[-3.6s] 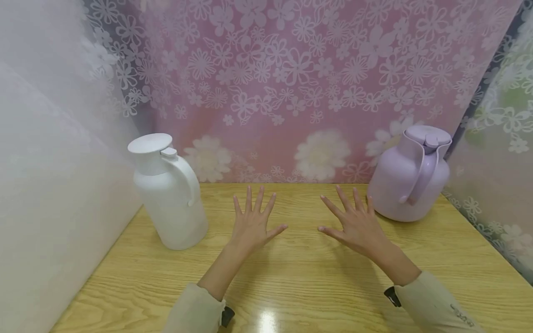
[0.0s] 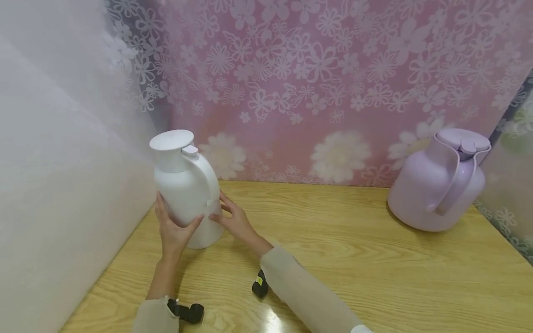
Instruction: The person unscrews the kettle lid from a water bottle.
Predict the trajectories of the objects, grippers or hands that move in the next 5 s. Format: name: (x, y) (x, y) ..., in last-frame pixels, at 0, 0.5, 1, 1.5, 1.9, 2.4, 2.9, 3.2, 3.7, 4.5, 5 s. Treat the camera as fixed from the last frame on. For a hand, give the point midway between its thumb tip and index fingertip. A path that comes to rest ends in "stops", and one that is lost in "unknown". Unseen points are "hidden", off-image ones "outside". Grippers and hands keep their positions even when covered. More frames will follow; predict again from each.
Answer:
white thermos jug: (190, 196) (198, 194) (209, 197) (218, 199) (225, 201) (233, 205) (243, 210) (247, 212) (255, 215) (259, 218) (259, 220)
white round lid with lever: (172, 141) (184, 136) (196, 137) (207, 139) (215, 139) (225, 143) (235, 146) (240, 148) (249, 151) (255, 154) (255, 156)
left hand: (188, 205) (196, 202) (206, 204) (214, 206) (221, 207) (228, 211) (236, 215) (239, 217) (246, 219) (250, 222) (250, 223)
right hand: (220, 202) (230, 203) (241, 206) (249, 210) (255, 213) (263, 218) (272, 223) (275, 226) (282, 230) (285, 234) (286, 235)

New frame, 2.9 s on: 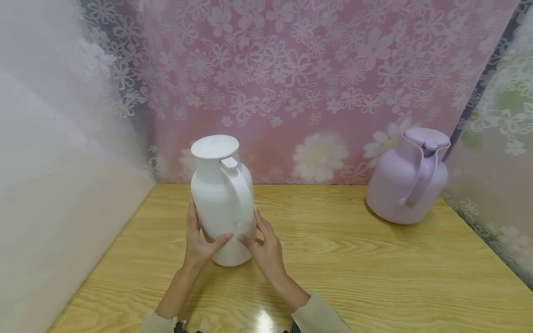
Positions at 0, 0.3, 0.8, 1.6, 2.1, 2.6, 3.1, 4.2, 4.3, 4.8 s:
white thermos jug: (223, 208) (227, 210) (235, 213) (239, 216) stops
white round lid with lever: (215, 147) (219, 149) (228, 151) (234, 155) stops
left hand: (218, 215) (221, 216) (227, 219) (231, 221) (232, 222) (232, 223) (232, 223) (232, 224) (232, 225) (229, 221)
right hand: (254, 222) (257, 224) (263, 228) (267, 232) (268, 233) (268, 234) (267, 233) (267, 203) (263, 205) (257, 208)

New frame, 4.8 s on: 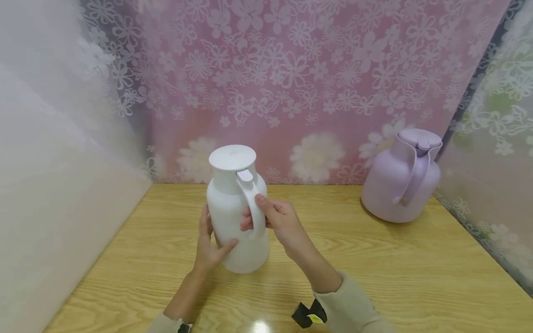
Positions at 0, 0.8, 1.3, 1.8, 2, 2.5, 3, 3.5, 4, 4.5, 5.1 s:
left hand: (228, 219) (236, 170) (255, 168) (256, 169) (256, 169) (258, 167) (264, 167) (265, 163) (243, 162) stops

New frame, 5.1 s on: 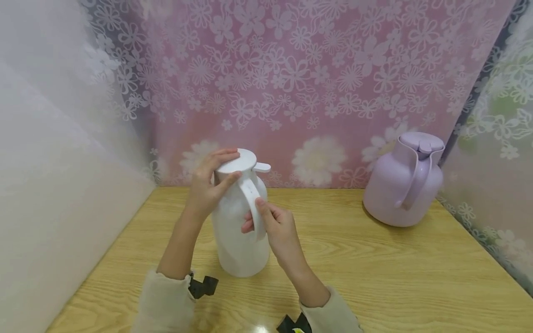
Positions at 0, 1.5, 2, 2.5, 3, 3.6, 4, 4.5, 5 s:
left hand: (246, 164) (235, 166) (244, 166) (253, 165) (243, 161) (237, 165) (248, 165) (251, 163) (231, 165)

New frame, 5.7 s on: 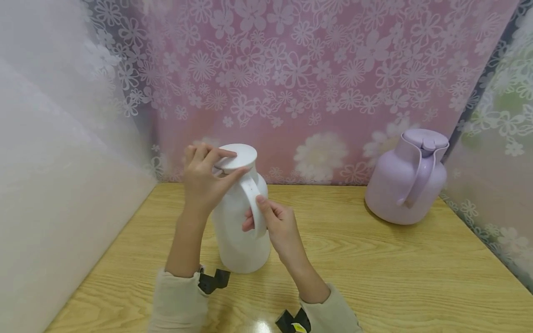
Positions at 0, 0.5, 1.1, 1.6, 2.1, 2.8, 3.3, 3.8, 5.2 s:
left hand: (246, 163) (231, 161) (225, 166) (239, 168) (255, 167) (236, 162) (245, 162) (258, 159) (235, 153)

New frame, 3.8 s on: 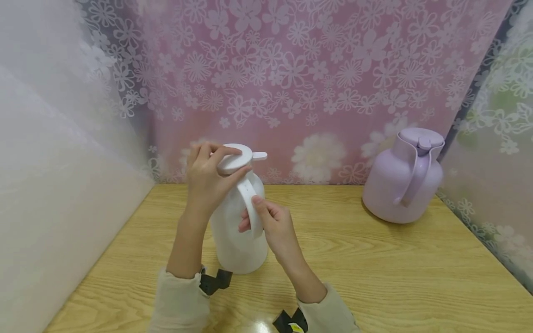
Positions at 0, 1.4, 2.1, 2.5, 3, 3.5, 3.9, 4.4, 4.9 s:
white thermos jug: (236, 217) (227, 222) stops
white round lid with lever: (231, 157) (221, 159) (202, 144) (180, 144) (162, 154) (143, 170) (141, 184) (147, 199) (153, 215)
left hand: (251, 161) (228, 155) (207, 138) (186, 138) (167, 149) (150, 165) (147, 180) (151, 196) (157, 212)
right hand: (254, 207) (245, 212) stops

